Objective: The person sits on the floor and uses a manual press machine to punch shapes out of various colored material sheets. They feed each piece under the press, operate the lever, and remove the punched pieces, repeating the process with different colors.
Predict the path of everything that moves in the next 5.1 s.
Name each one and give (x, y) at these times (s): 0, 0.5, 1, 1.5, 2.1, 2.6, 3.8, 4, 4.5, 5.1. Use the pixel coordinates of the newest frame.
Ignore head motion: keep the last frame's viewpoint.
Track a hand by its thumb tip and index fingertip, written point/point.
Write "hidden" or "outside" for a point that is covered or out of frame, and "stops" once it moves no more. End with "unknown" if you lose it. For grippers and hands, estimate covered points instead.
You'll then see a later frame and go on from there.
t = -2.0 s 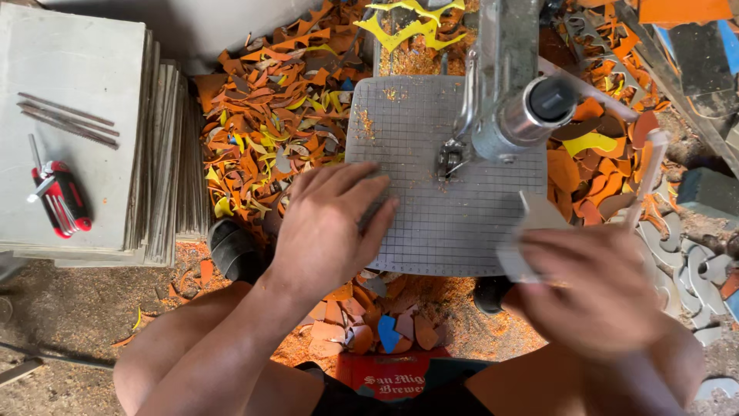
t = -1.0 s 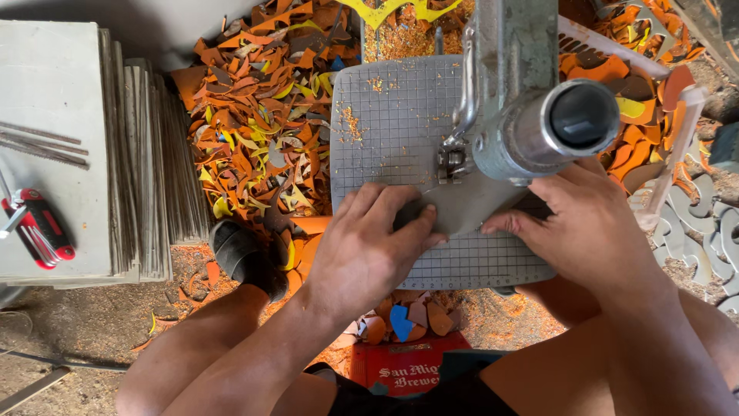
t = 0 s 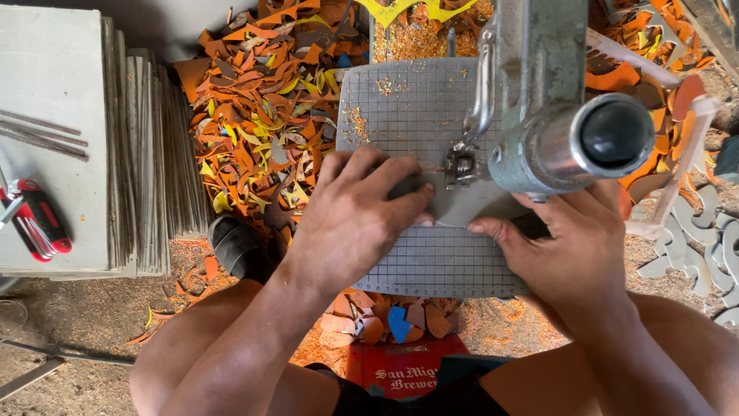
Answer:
gray curved sheet piece: (462, 201) (459, 191) (454, 182) (460, 188) (456, 180) (459, 176) (457, 183) (456, 183) (458, 171) (461, 151)
left hand: (424, 226)/(427, 197) (413, 197)/(425, 172) (417, 172)/(423, 131) (451, 247)/(419, 185) (448, 219)/(417, 163) (436, 201)/(421, 149) (462, 238)/(436, 197) (455, 235)/(434, 193) (441, 224)/(434, 176) (431, 201)/(437, 160)
right hand: (471, 227)/(498, 173) (456, 227)/(493, 180) (445, 220)/(499, 198) (520, 245)/(507, 213) (476, 262)/(487, 226) (452, 250)/(473, 221) (477, 231)/(475, 179) (471, 230)/(472, 179) (477, 212)/(475, 174) (475, 206)/(480, 172)

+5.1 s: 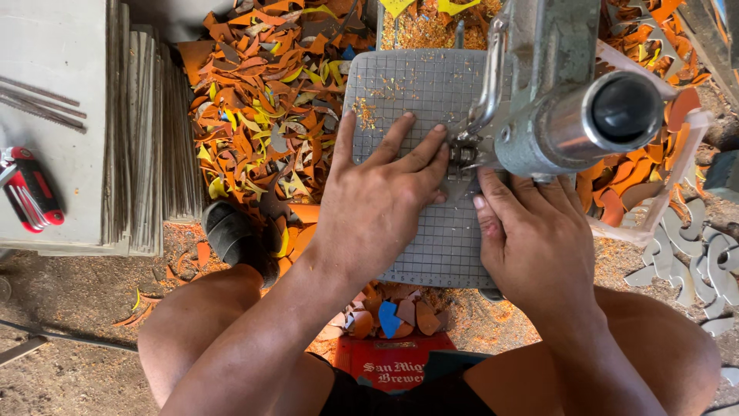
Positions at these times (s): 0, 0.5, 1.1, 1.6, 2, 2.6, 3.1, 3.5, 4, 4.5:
gray curved sheet piece: (468, 144) (472, 132) (473, 117) (469, 83) hidden hidden hidden hidden hidden hidden
brown curved sheet piece: hidden hidden hidden hidden hidden hidden hidden (445, 280) (442, 222) (449, 215)
left hand: (435, 194)/(443, 153) (438, 183)/(446, 147) (439, 167)/(450, 131) (433, 106)/(437, 52) (354, 136)/(346, 112) (323, 179)/(312, 158) (339, 186)/(333, 164) (388, 265)/(398, 239) (416, 280)/(423, 242) (409, 265)/(422, 222)
right hand: (479, 201)/(486, 167) (480, 195)/(486, 156) (482, 187)/(489, 138) (558, 137)/(582, 85) (620, 190)/(657, 201) (378, 299)/(393, 285) (376, 283)/(380, 270) (458, 310)/(449, 262) (462, 240)/(475, 214) (455, 232)/(471, 207)

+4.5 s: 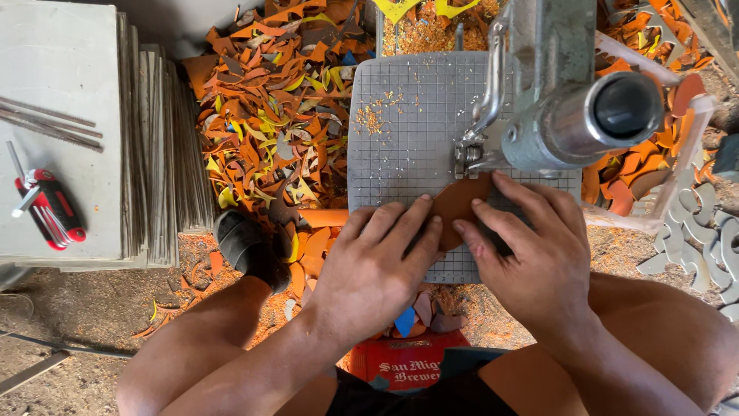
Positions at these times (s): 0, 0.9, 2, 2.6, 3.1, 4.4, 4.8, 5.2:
brown curved sheet piece: (457, 210) (458, 199) (473, 187) (469, 183) (468, 169) (460, 128) (459, 122) (466, 73)
left hand: (420, 262)/(431, 219) (419, 252)/(430, 209) (460, 234)/(458, 197) (443, 248)/(436, 167) (452, 228)/(448, 167) (437, 184)/(441, 138) (436, 177)/(437, 133) (427, 156)/(457, 102)
right hand: (463, 227)/(479, 201) (466, 216)/(473, 194) (498, 185)/(487, 146) (461, 228)/(485, 190) (475, 214)/(489, 183) (500, 172)/(501, 132) (509, 163)/(509, 132) (501, 96)/(522, 60)

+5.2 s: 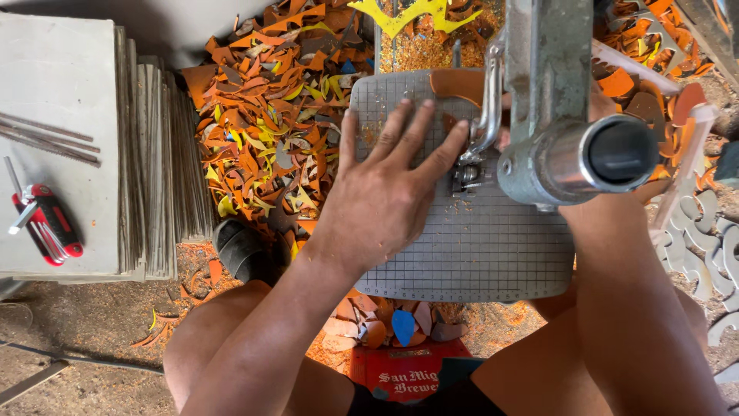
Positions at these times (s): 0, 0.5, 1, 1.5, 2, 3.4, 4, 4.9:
black and orange sheet piece: hidden hidden hidden hidden (462, 269) (454, 222) (456, 217) (465, 207)
left hand: (426, 171)/(455, 118) (332, 89)/(254, 23) (385, 193)/(344, 162) (390, 191)/(347, 165) (389, 213)/(388, 182) (449, 269)/(435, 230) (459, 265)/(443, 221) (479, 242)/(455, 206)
right hand: (499, 110)/(520, 74) (653, 149)/(705, 125) (435, 299)/(440, 279) (392, 320)/(390, 307) (501, 262)/(497, 236) (469, 231)/(481, 211) (473, 218)/(479, 202) (483, 205)/(481, 183)

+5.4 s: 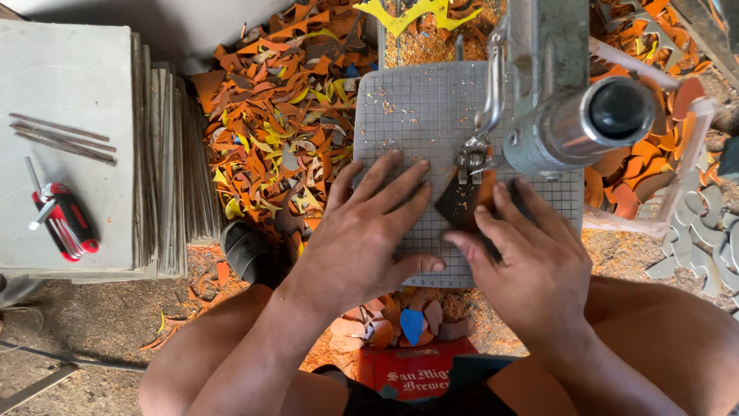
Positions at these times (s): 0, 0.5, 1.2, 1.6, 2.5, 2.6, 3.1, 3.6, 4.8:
black and orange sheet piece: (465, 196) (471, 188) (470, 170) (469, 158) (462, 130) (462, 129) (474, 88) hidden hidden
left hand: (435, 271)/(427, 188) (457, 259)/(449, 175) (466, 239)/(450, 167) (468, 234)/(449, 161) (468, 211)/(443, 144) (467, 208)/(442, 143) (434, 168)/(442, 119) (413, 178)/(361, 111) (408, 181)/(367, 113)
right hand: (455, 240)/(483, 210) (469, 227)/(488, 200) (488, 209)/(493, 180) (491, 197)/(498, 147) (500, 170)/(497, 139) (498, 171)/(501, 141) (525, 135)/(537, 124) (649, 116)/(662, 130) (440, 251)/(445, 248)

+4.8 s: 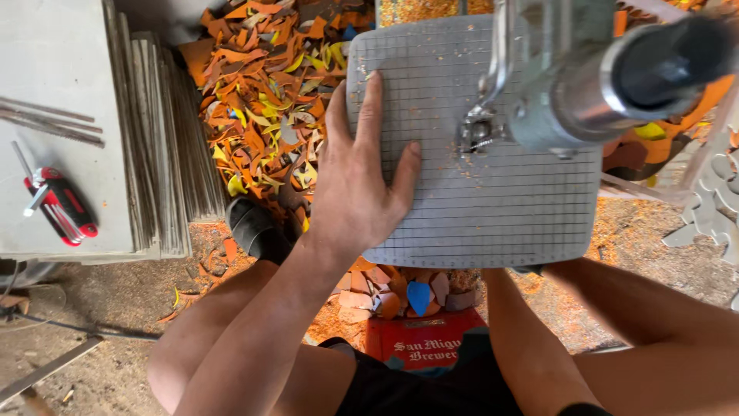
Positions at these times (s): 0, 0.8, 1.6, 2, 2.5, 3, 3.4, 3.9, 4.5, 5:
orange angular sheet piece: hidden hidden (474, 197) (506, 204) (480, 198) (475, 187) (474, 186) (476, 180) (478, 174) (478, 165)
left hand: (409, 150)/(362, 75) (410, 143)/(359, 68) (458, 261)/(448, 209) (447, 244)/(448, 204) (447, 253)/(446, 217) (442, 240)/(444, 204) (445, 235)/(442, 203) (452, 225)/(446, 199) (464, 213)/(455, 189) (475, 202)/(461, 173)
right hand: (448, 221)/(454, 217) (408, 363)/(388, 351) (482, 235)/(514, 165) (499, 248)/(498, 233) (508, 232)/(497, 193) (502, 213)/(493, 180) (500, 214)/(490, 183) (498, 209)/(490, 178) (496, 186)/(492, 162) (502, 176)/(499, 137)

